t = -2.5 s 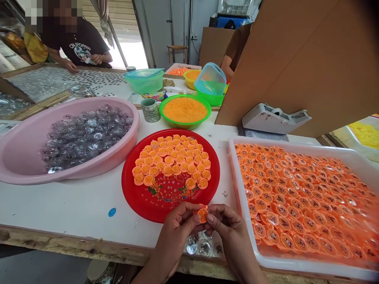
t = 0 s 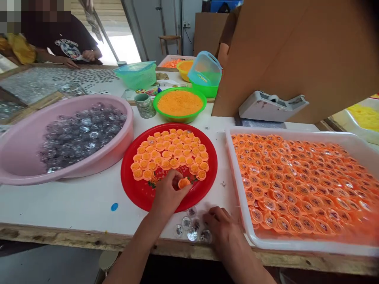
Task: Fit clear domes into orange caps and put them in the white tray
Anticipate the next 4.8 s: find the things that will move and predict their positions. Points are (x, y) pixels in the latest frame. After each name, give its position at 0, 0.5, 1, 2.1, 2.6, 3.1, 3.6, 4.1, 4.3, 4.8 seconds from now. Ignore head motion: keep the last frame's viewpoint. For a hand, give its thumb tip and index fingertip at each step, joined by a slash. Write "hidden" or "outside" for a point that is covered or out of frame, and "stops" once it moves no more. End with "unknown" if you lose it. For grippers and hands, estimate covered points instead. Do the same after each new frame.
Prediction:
orange cap: (184, 183) (183, 191) (178, 184) (190, 201) (190, 195) (194, 196) (195, 197) (196, 198) (191, 192) (186, 190)
clear plastic dome: hidden hidden (193, 200) (190, 199) (189, 193) (193, 195) (194, 195) (195, 196) (190, 193) (186, 190)
left hand: (190, 184)/(186, 178) (180, 181)/(184, 182) (178, 178)/(179, 176) (191, 192)/(196, 191) (193, 200)/(192, 187) (196, 202)/(197, 189) (197, 202)/(197, 188) (197, 203)/(198, 189) (193, 194)/(192, 183) (185, 186)/(186, 186)
right hand: (219, 230)/(201, 229) (209, 220)/(199, 218) (187, 203)/(184, 194) (192, 195)/(190, 195) (194, 199)/(196, 201) (199, 199)/(200, 201) (202, 202)/(199, 204) (204, 203)/(198, 205) (199, 198)/(194, 195) (191, 196)/(186, 189)

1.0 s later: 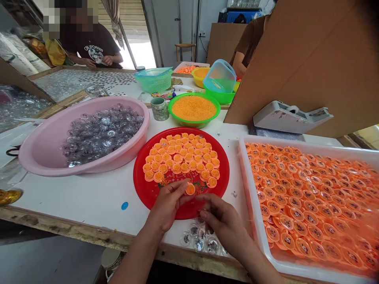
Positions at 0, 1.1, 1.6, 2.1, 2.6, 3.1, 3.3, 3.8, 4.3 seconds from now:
orange cap: (190, 189) (202, 208) (201, 202) (205, 204) (207, 205) (208, 206) (203, 199) (198, 196) (200, 204)
clear plastic dome: (205, 207) (202, 207) (202, 200) (206, 202) (208, 203) (209, 204) (203, 200) (199, 197) (200, 203)
left hand: (191, 183)/(192, 182) (205, 199)/(209, 199) (206, 208)/(205, 194) (209, 211)/(210, 197) (210, 211)/(210, 196) (211, 212)/(211, 197) (207, 202)/(205, 190) (199, 193)/(198, 193) (198, 191)/(203, 193)
right hand: (199, 211)/(195, 200) (205, 202)/(202, 202) (207, 207)/(208, 209) (211, 208)/(212, 210) (216, 211)/(213, 213) (218, 213)/(212, 214) (212, 206)/(207, 203) (203, 203)/(199, 195) (204, 203)/(198, 197)

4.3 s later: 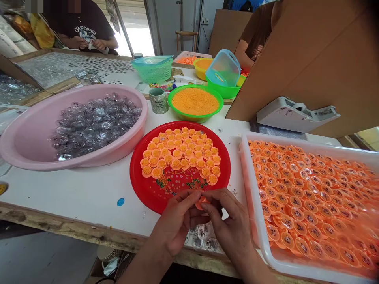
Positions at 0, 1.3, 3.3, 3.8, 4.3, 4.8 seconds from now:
orange cap: (201, 203) (185, 192) (213, 197) hidden hidden hidden
orange cap: (212, 180) (212, 180) (212, 180) (212, 180) (213, 179) (190, 195)
clear plastic dome: (202, 202) (203, 197) (213, 195) hidden hidden hidden
left hand: (200, 190)/(205, 191) (184, 183)/(185, 183) unknown
right hand: (206, 202)/(201, 196) (200, 202)/(203, 190) (214, 208)/(214, 197) unknown

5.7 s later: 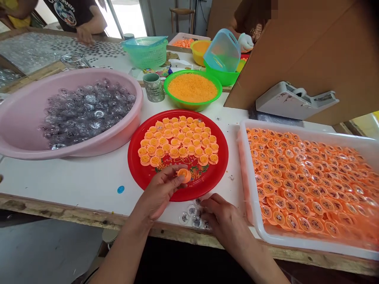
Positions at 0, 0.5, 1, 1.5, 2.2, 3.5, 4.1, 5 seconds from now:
orange cap: (184, 175) (188, 181) (191, 179) (191, 186) (200, 187) (209, 188) (207, 189) (216, 185)
clear plastic dome: hidden hidden hidden (218, 201) (214, 194) (211, 189) (208, 188) (209, 185)
left hand: (188, 175)/(187, 168) (194, 183)/(192, 174) (191, 179)/(191, 171) (196, 185)/(196, 179) (204, 188)/(203, 180) (207, 192)/(213, 181) (211, 195)/(209, 182) unknown
right hand: (210, 213)/(200, 211) (208, 216)/(200, 214) (220, 199)/(215, 193) (217, 201)/(212, 194) (216, 194)/(215, 196) (209, 190)/(212, 190) (212, 194)/(210, 184) (208, 195)/(213, 190)

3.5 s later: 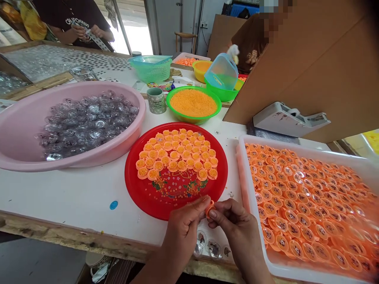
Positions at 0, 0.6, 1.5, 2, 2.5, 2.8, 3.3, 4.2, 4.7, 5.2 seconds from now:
orange cap: (209, 209) (207, 211) (208, 206) (233, 207) (260, 207) (301, 206) hidden hidden hidden hidden
orange cap: (202, 174) (202, 174) (202, 174) (202, 174) (202, 174) (202, 174) (196, 180) (184, 193) (191, 200) (190, 201)
clear plastic dome: (210, 209) (207, 208) (208, 205) (233, 205) (260, 205) (302, 204) hidden hidden hidden hidden
clear plastic dome: hidden hidden hidden hidden hidden hidden hidden hidden (214, 221) (211, 209)

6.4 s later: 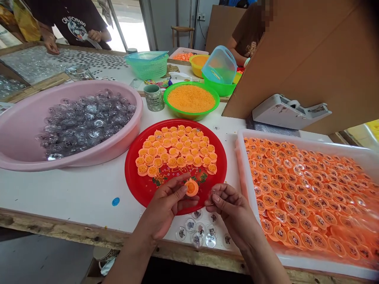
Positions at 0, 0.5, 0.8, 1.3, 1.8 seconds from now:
orange cap: (191, 188) (194, 193) (198, 197) (202, 205) (203, 202)
clear plastic dome: (214, 194) (211, 198) (211, 198) (204, 204) (204, 201)
left hand: (189, 185)/(189, 176) (197, 193)/(196, 181) (198, 194)/(200, 186) (204, 202)/(208, 196) (207, 211)/(209, 193)
right hand: (214, 195)/(213, 191) (215, 196)/(214, 190) (214, 197)/(212, 190) (207, 203)/(205, 199) (211, 206)/(211, 208)

